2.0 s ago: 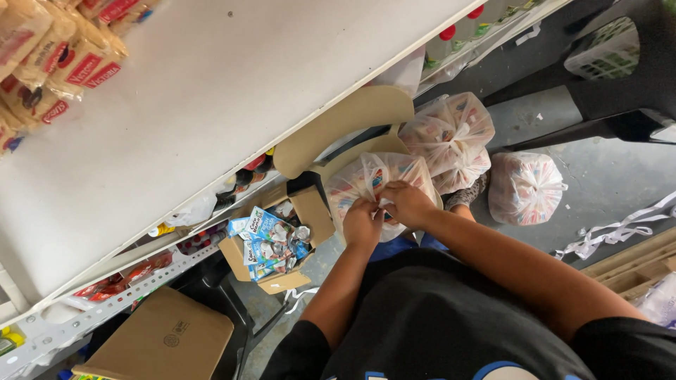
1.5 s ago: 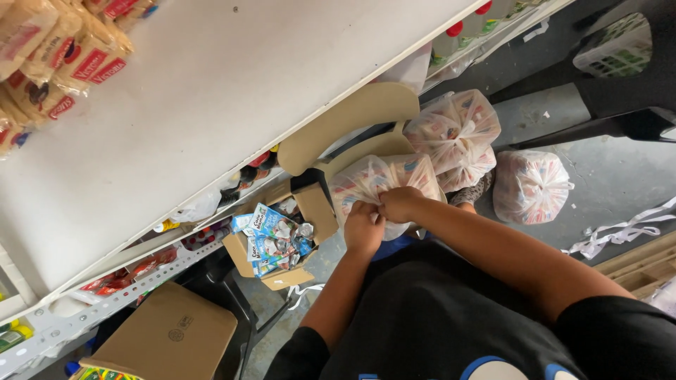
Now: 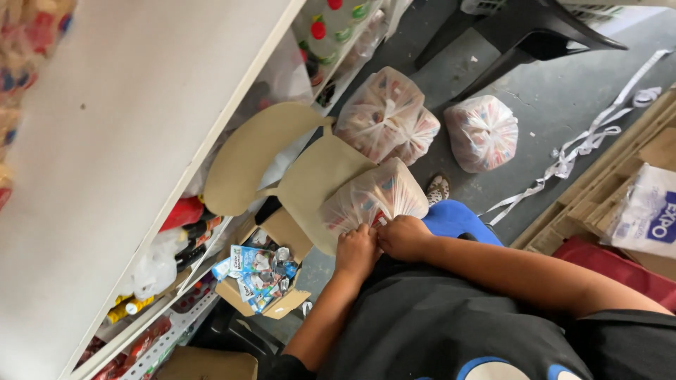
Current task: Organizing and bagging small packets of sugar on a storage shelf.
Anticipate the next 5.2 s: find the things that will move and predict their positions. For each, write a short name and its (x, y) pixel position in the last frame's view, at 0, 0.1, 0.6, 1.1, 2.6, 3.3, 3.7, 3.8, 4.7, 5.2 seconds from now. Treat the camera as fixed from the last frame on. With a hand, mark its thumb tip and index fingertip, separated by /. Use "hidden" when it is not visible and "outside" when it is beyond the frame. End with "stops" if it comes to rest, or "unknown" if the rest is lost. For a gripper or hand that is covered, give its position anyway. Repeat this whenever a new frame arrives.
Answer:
tied plastic bag filled with sugar packets: (376, 201) (390, 199) (470, 204) (526, 196) (618, 179) (601, 178) (591, 191) (607, 189) (559, 223) (559, 223)
left hand: (380, 247)/(371, 237) (382, 240)/(380, 237) (446, 237)/(448, 236) (492, 227)/(493, 226) (568, 220)/(567, 220) (561, 232)/(560, 217) (516, 233)/(518, 222) (509, 235)/(512, 226) (399, 232)/(397, 224) (361, 245)/(357, 233)
right hand: (382, 243)/(388, 241) (390, 245)/(396, 243) (456, 244)/(460, 246) (502, 237)/(503, 240) (579, 218)/(579, 224) (569, 227)/(573, 227) (575, 235)/(567, 221) (570, 235)/(559, 223) (574, 260)/(565, 255) (609, 206)/(595, 199)

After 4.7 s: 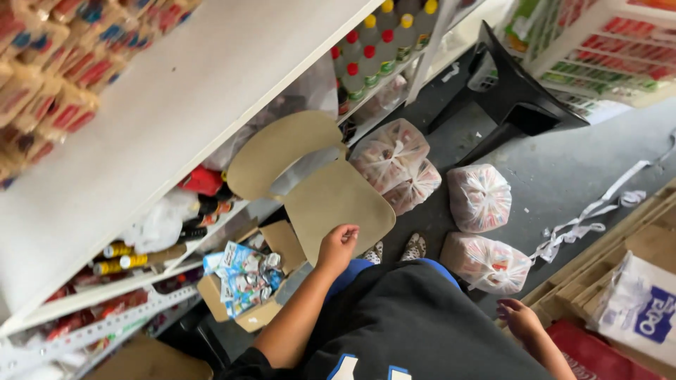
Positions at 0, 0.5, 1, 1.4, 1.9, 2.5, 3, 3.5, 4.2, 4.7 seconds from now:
empty translucent white plastic bag: hidden hidden hidden hidden (233, 153) (268, 162) (285, 174) (299, 174) (306, 190) (262, 167)
left hand: (358, 233)/(358, 228) (327, 237)/(326, 229) (229, 188)/(213, 175) (234, 149)/(226, 138) (235, 153)/(232, 163) (255, 193)/(268, 193) (259, 165)/(250, 183) (276, 224)/(271, 208) (272, 228)/(264, 219) (243, 211)/(241, 203)
right hand: (500, 302)/(495, 298) (528, 259)/(519, 253) (484, 231)/(471, 221) (471, 227)/(464, 221) (327, 151)/(330, 153) (283, 152)/(288, 141) (301, 174)/(294, 170) (348, 160)/(336, 143) (360, 139)/(345, 125) (291, 115)/(270, 109)

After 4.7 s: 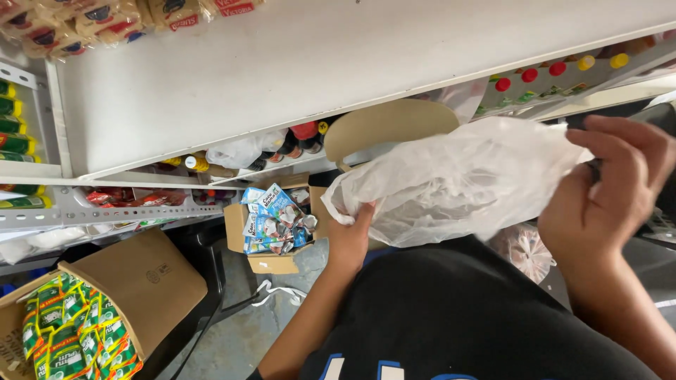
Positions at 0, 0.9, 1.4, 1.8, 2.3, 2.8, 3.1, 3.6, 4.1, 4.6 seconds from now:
empty translucent white plastic bag: (454, 184) (438, 186) (425, 195) (417, 207) (425, 209) (417, 209) (423, 208) (429, 203) (429, 204) (420, 205)
left hand: (372, 202)/(363, 188) (397, 192)/(361, 173) (429, 230)/(428, 205) (403, 235)/(390, 205) (396, 196)/(379, 195) (400, 207)/(384, 205) (411, 210)/(394, 207) (426, 205)/(409, 201) (377, 247)/(368, 233) (375, 249)/(369, 232)
right hand: (586, 174)/(571, 156) (451, 229)/(441, 182) (457, 241)/(438, 196) (461, 244)/(461, 229) (470, 223)/(466, 198) (456, 229)/(437, 220) (458, 213)/(461, 211) (474, 214)/(444, 190) (479, 217)/(469, 197) (448, 213)/(447, 206)

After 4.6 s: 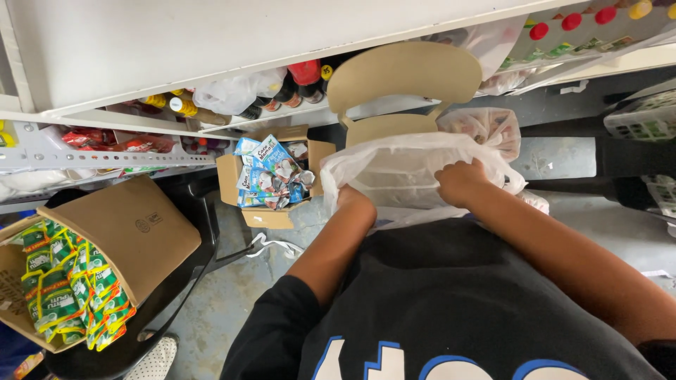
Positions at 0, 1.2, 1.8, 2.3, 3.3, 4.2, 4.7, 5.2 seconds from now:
empty translucent white plastic bag: (416, 177) (415, 177) (412, 179) (412, 173) (415, 157) (413, 150) (410, 143) (409, 141)
left hand: (365, 218)/(361, 201) (371, 197)/(373, 191) (380, 210)/(386, 163) (393, 163)/(396, 149) (360, 171)/(353, 158) (394, 183)/(399, 168) (396, 200)/(394, 195) (396, 200)/(398, 192)
right hand: (444, 189)/(444, 181) (439, 206)/(449, 191) (439, 217)/(444, 181) (427, 202)/(433, 173) (428, 186)/(436, 163) (410, 149)/(403, 132) (396, 163)/(385, 160) (390, 164)/(379, 157)

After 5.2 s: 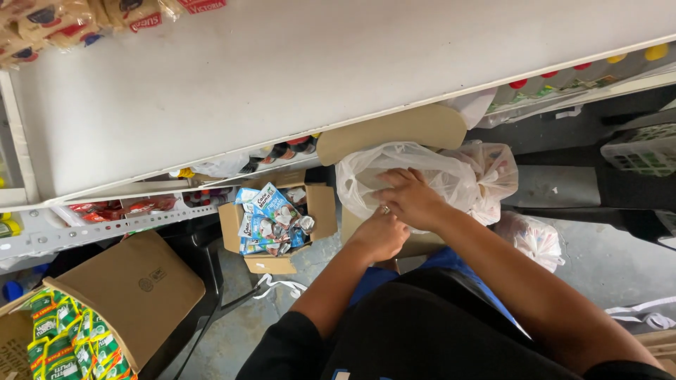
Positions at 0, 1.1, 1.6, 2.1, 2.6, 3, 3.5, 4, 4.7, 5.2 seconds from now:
empty translucent white plastic bag: (406, 179) (399, 192) stops
left hand: (398, 242)/(400, 234) (456, 5)/outside outside (471, 4)/outside (472, 1)/outside (470, 2)/outside outside outside outside outside
right hand: (389, 210)/(377, 203) (550, 4)/outside outside (528, 1)/outside outside (530, 0)/outside outside outside outside outside

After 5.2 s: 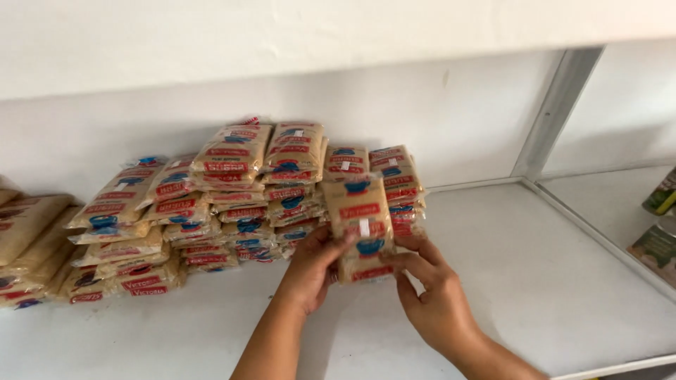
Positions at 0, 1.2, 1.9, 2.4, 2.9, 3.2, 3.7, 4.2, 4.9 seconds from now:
brown sugar packet with red and blue label: (360, 228) (366, 330) (378, 341) (378, 340) outside outside outside outside outside
left hand: (344, 231)/(351, 225) (404, 369)/(358, 326) (412, 378)/(366, 331) outside/(368, 332) outside/(386, 377) outside outside outside outside
right hand: (402, 269)/(389, 255) (388, 323)/(383, 313) (396, 328)/(387, 318) (399, 340)/(394, 325) outside outside outside outside outside

